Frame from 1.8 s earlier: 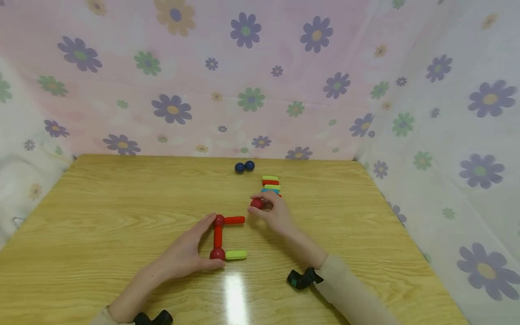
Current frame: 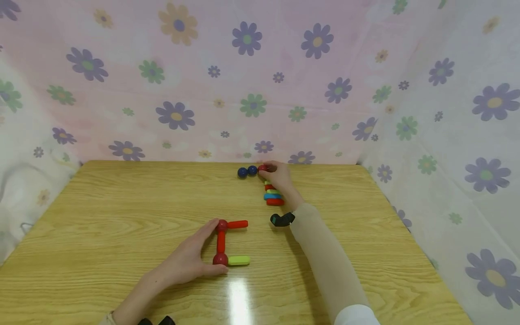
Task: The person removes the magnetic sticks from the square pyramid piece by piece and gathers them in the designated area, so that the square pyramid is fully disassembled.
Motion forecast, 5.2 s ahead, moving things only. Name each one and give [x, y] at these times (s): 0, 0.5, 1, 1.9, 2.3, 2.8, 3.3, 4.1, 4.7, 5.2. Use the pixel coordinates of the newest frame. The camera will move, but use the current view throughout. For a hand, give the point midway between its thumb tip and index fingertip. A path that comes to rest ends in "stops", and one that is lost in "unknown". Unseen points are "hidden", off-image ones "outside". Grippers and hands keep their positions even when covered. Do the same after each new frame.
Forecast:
red magnetic stick: [238, 224] [238, 224] [238, 224] [238, 223] [238, 223] [238, 223] [237, 224] [237, 223] [249, 218] [270, 212]
right hand: [265, 168] [266, 168] [269, 168] [244, 221] [233, 224] [231, 226] [231, 226] [232, 226] [243, 219] [266, 213]

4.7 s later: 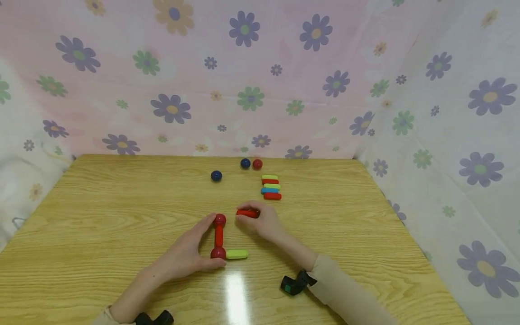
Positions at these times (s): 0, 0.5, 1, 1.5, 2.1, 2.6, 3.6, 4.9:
red magnetic stick: [246, 213] [268, 207] [273, 204] stops
right hand: [241, 214] [263, 208] [273, 204] [278, 204] [281, 204] [282, 202] [260, 219] [229, 256]

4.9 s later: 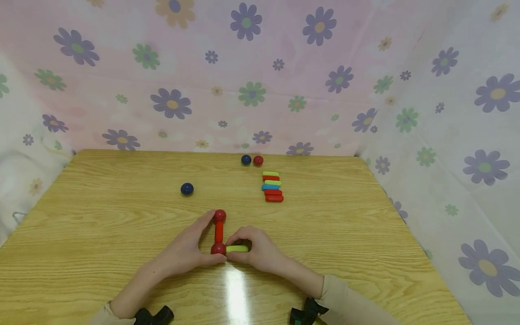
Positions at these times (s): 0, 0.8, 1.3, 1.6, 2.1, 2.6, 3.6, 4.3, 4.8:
yellow magnetic stick: [237, 249] [237, 249] [239, 248] [238, 248] [247, 236] [270, 214] [276, 204] stops
right hand: [229, 253] [229, 254] [229, 254] [230, 254] [240, 240] [265, 215] [278, 206] stops

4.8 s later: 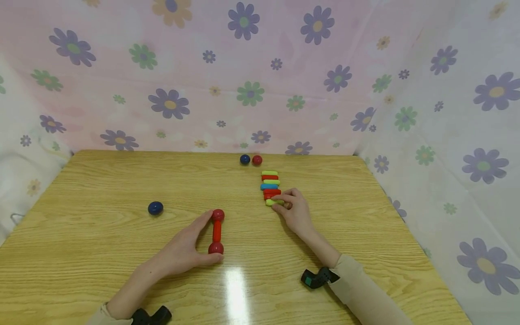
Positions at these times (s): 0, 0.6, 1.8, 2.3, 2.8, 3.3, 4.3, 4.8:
red magnetic ball: [218, 216] [218, 216] [227, 218] [245, 220] [246, 228] [249, 227] [230, 182] [228, 180]
red magnetic stick: [217, 232] [217, 232] [222, 234] [230, 229] stops
red magnetic ball: [215, 249] [215, 249] [218, 250] [214, 237] [212, 232] stops
right hand: [276, 203] [278, 201] [229, 217] [245, 220] [245, 231] [245, 230] [229, 180] [229, 178]

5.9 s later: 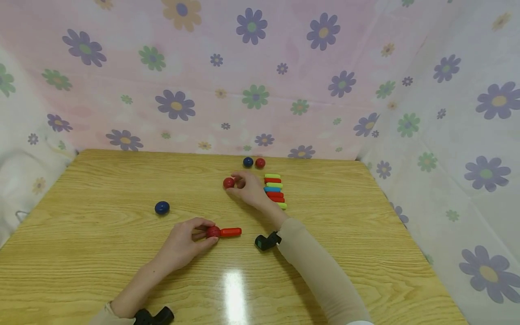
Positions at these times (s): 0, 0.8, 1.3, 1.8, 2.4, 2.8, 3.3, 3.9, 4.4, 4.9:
red magnetic stick: [231, 233] [231, 232] [231, 233] [232, 234] [233, 234] [232, 233] [233, 234] [240, 231] [275, 217] [285, 213]
right hand: [233, 182] [241, 191] [244, 218] [240, 228] [225, 235] [226, 236] [226, 236] [232, 234] [270, 216] [284, 213]

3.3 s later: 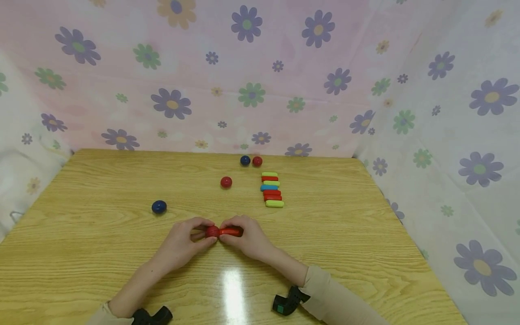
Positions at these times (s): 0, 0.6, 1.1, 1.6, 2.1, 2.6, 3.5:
red magnetic stick: [230, 232] [237, 229] [272, 215] [282, 211] [278, 212] stops
red magnetic ball: [213, 232] [213, 233] [213, 232] [213, 232] [213, 217] [208, 209] [209, 208]
left hand: [220, 235] [220, 235] [219, 235] [219, 233] [219, 218] [214, 209] [211, 208]
right hand: [223, 234] [230, 232] [267, 214] [281, 211] stops

